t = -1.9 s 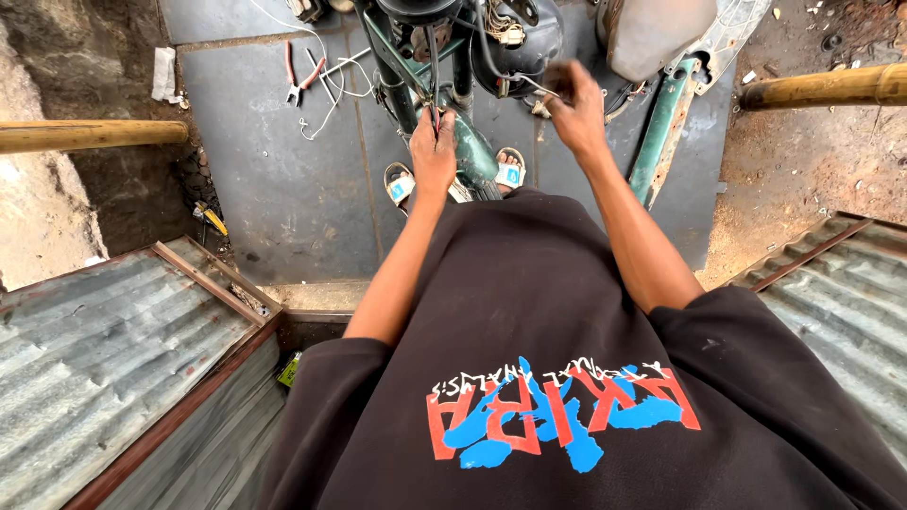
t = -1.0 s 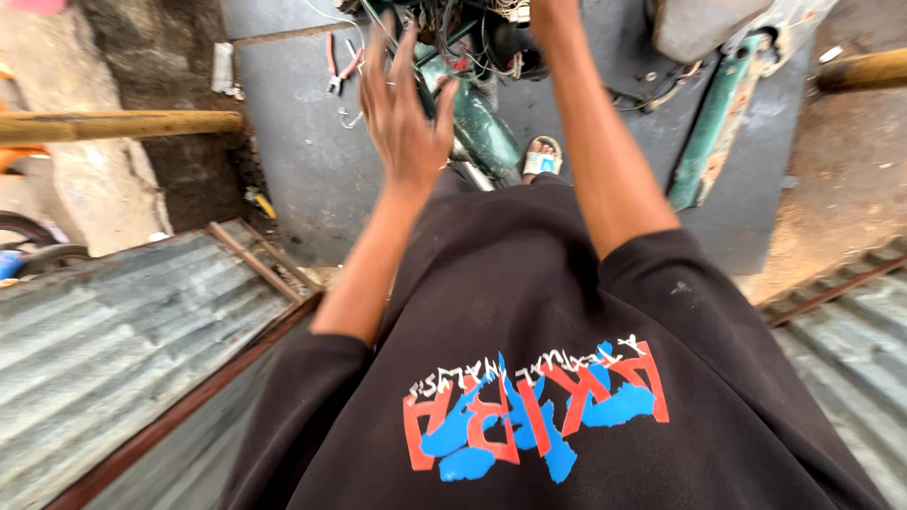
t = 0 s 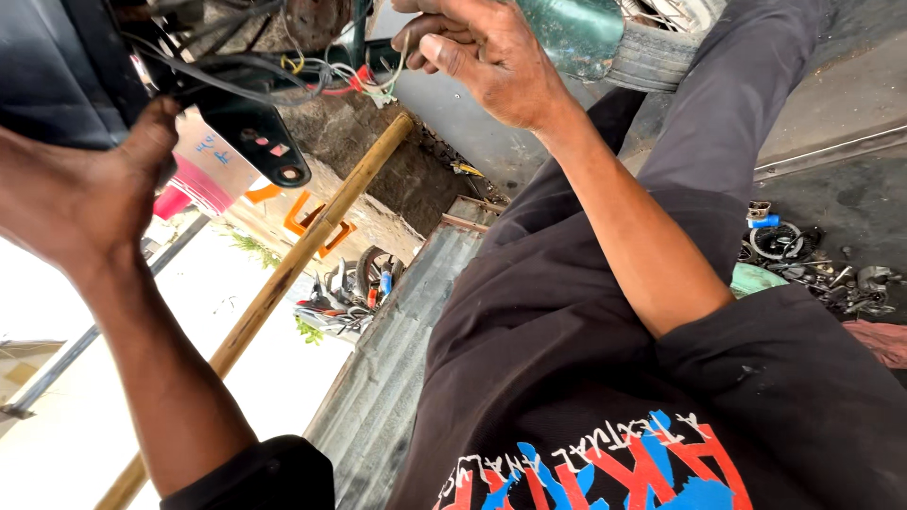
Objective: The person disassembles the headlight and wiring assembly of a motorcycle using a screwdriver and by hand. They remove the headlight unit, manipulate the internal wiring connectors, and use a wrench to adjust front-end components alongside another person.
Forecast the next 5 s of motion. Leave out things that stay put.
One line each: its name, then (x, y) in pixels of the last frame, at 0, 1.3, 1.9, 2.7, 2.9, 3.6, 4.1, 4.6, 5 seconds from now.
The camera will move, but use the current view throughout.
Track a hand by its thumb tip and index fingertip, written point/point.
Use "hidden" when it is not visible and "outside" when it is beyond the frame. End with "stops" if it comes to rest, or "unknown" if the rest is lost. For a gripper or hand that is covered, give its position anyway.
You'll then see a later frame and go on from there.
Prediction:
round black headlight with chrome rim: hidden hidden (507, 35) (475, 2) outside outside (489, 52) (481, 61) (482, 20)
wiring harness with plastic connectors: (351, 74) (416, 170) (459, 29) (401, 84) (398, 83) (396, 20) (421, 37) (423, 18) (452, 22)
left hand: (151, 142)/(46, 123) (470, 179)/(421, 168) (438, 24)/(431, 26) (416, 118)/(425, 104) (434, 103)/(454, 93) (434, 91)/(448, 82) (408, 122)/(405, 115) (459, 74)/(440, 70) (496, 49)/(491, 44)

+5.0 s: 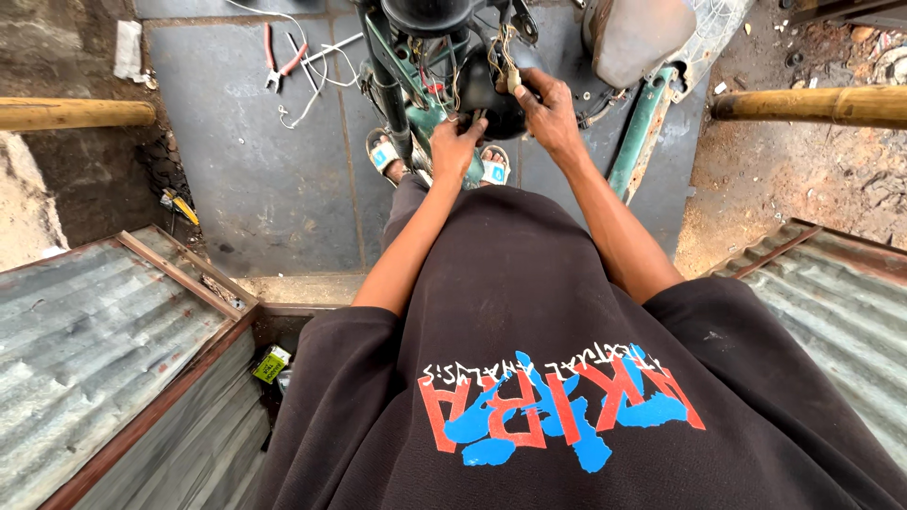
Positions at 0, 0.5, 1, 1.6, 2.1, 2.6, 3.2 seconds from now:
round black headlight with chrome rim: (492, 96) (497, 99) (510, 80) (520, 92) (528, 111) (527, 96) (523, 93)
wiring harness with plastic connectors: (502, 62) (506, 60) (509, 67) (497, 71) (493, 81) (486, 74) (498, 70)
left hand: (483, 119)/(477, 122) (478, 120)/(477, 121) (491, 82)/(475, 53) (483, 50)/(473, 51) (482, 56)/(477, 55) (461, 57)/(468, 53) (459, 52)/(469, 52)
right hand: (515, 86)/(505, 83) (520, 79)/(507, 82) (524, 90)/(513, 95) (514, 102)/(541, 59) (528, 111)/(553, 65) (514, 104)/(565, 51) (524, 106)/(559, 58)

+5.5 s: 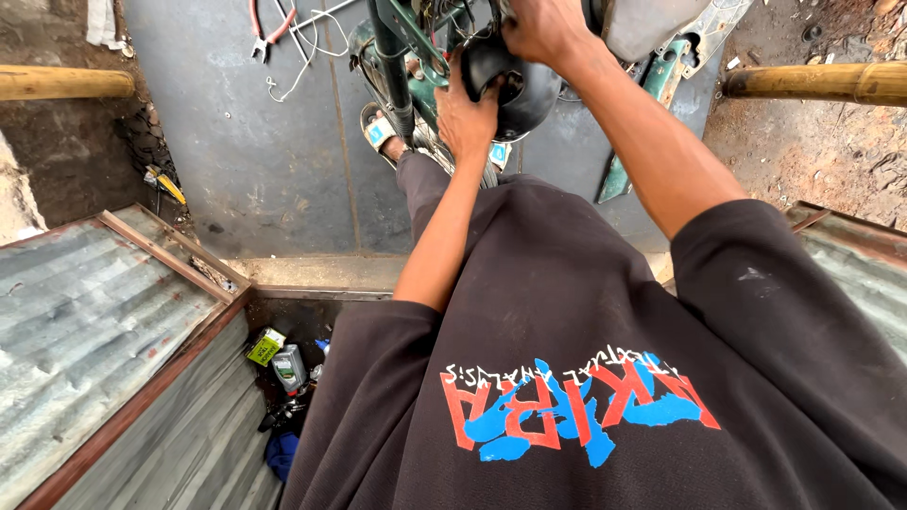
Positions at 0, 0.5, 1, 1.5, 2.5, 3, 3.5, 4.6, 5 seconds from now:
round black headlight with chrome rim: (510, 82) (511, 82) (505, 77) (509, 84) (512, 92) (477, 132) (485, 135) (514, 171) (504, 166)
wiring harness with plastic connectors: hidden (474, 14) (476, 15) (464, 19) hidden hidden (471, 31) (524, 43) (529, 52)
left hand: (499, 80)/(452, 43) (504, 91)/(459, 49) (486, 91)/(436, 58) (491, 94)/(446, 62) (478, 103)/(451, 63) (462, 155)/(430, 111) (460, 162)/(437, 119) (491, 170)/(476, 132) (488, 176)/(473, 129)

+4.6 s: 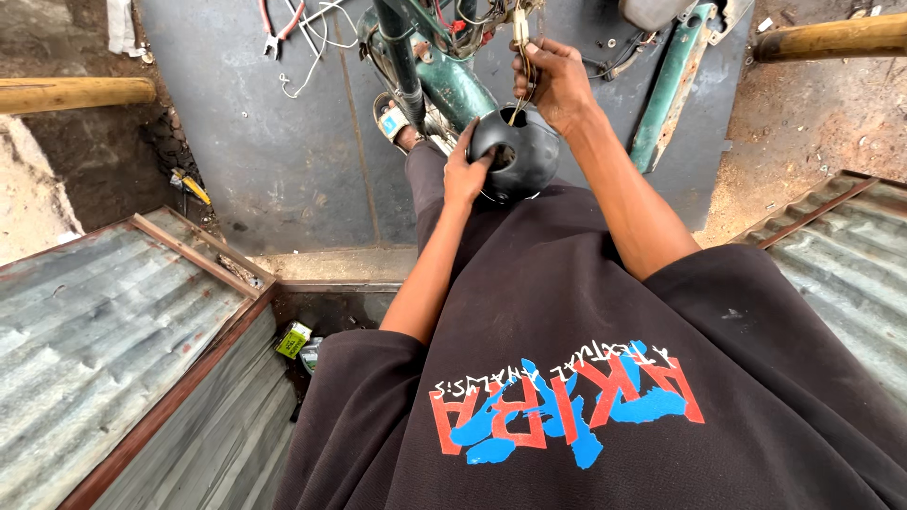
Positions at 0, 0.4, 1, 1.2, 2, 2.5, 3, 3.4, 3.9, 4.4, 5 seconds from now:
round black headlight with chrome rim: (514, 153) (507, 152) (501, 148) (498, 149) (507, 149) (521, 152) (526, 127) (534, 120) (502, 85) (316, 64) outside
wiring harness with plastic connectors: (513, 20) (518, 27) (515, 23) (512, 23) outside stops
left hand: (492, 153)/(475, 118) (489, 159)/(472, 114) (488, 162)/(465, 116) (486, 162)/(462, 118) (479, 162)/(466, 114) (484, 164)/(476, 118) (470, 150)/(449, 106) (466, 160)/(437, 116) (458, 145)/(418, 84) (351, 79)/(361, 70) outside
right hand: (528, 51)/(517, 52) (531, 57)/(521, 60) (531, 56)/(515, 61) (525, 61)/(513, 65) (510, 98)/(505, 99) (531, 18)/outside (563, 4)/(565, 1) (533, 14)/(543, 0) (525, 57)/(495, 69) (442, 79)/(437, 77) outside

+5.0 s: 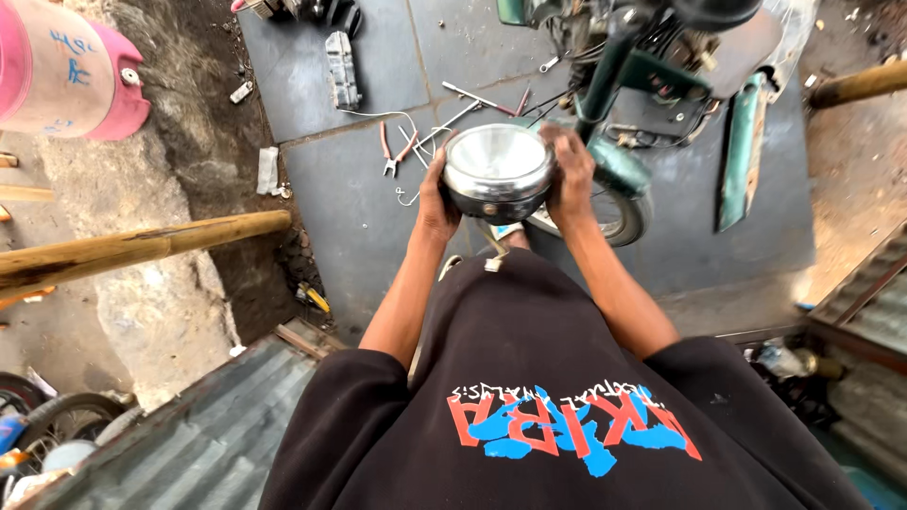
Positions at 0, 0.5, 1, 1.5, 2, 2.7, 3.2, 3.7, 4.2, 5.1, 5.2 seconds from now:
round black headlight with chrome rim: (497, 171) (417, 166) (317, 200) (199, 248) (179, 279) (172, 261) (212, 250) (340, 150) stops
left hand: (439, 156)/(461, 140) (318, 131)/(314, 118) (187, 189)/(192, 189) (111, 217)/(131, 244) (166, 214)/(154, 230) (160, 199)/(160, 212) (206, 172)/(198, 168) (382, 141)/(412, 155) (475, 110)/(491, 130) (357, 177)/(353, 183) (355, 170)/(348, 175)
right hand: (563, 149)/(548, 142) (370, 135)/(368, 121) (210, 144)/(226, 139) (280, 174)/(294, 173) (290, 182)/(301, 178) (344, 210)/(357, 207) (344, 205)/(345, 207) (332, 113)/(349, 94) (516, 171)/(517, 173) (469, 125)/(467, 129) (463, 129)/(461, 134)

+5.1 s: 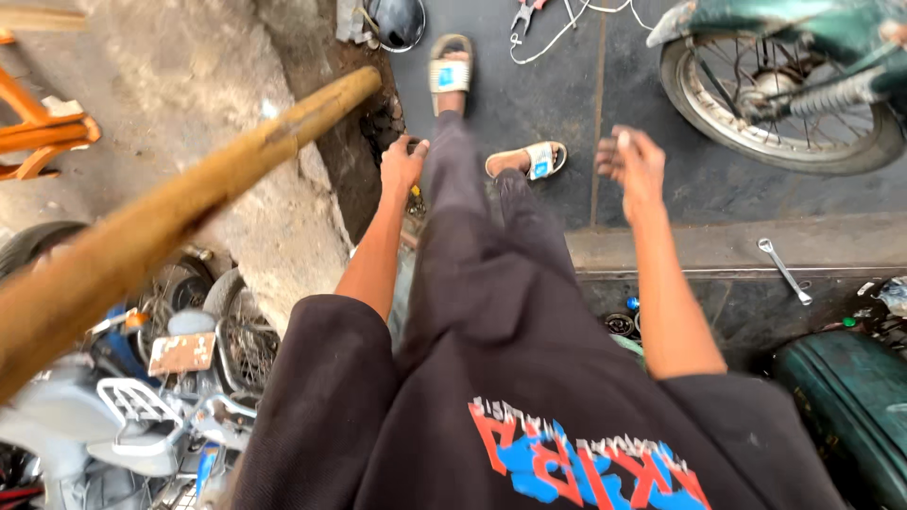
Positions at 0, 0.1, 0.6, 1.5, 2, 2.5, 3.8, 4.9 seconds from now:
round black headlight with chrome rim: (394, 20) (394, 20) (388, 13) outside (281, 28) (263, 79) (222, 55) (327, 160)
left hand: (423, 143)/(416, 143) (420, 122)/(409, 121) (420, 46)/(408, 59) outside/(357, 4) (274, 66)/(245, 35) (238, 85)/(230, 111) (257, 26)/(223, 21) (709, 180)/(715, 150)
right hand: (621, 136)/(612, 132) (606, 129)/(598, 126) (502, 46)/(507, 54) (413, 48)/(408, 22) (316, 67)/(322, 24) (377, 82)/(375, 48) (509, 128)/(516, 114) (706, 237)/(706, 223)

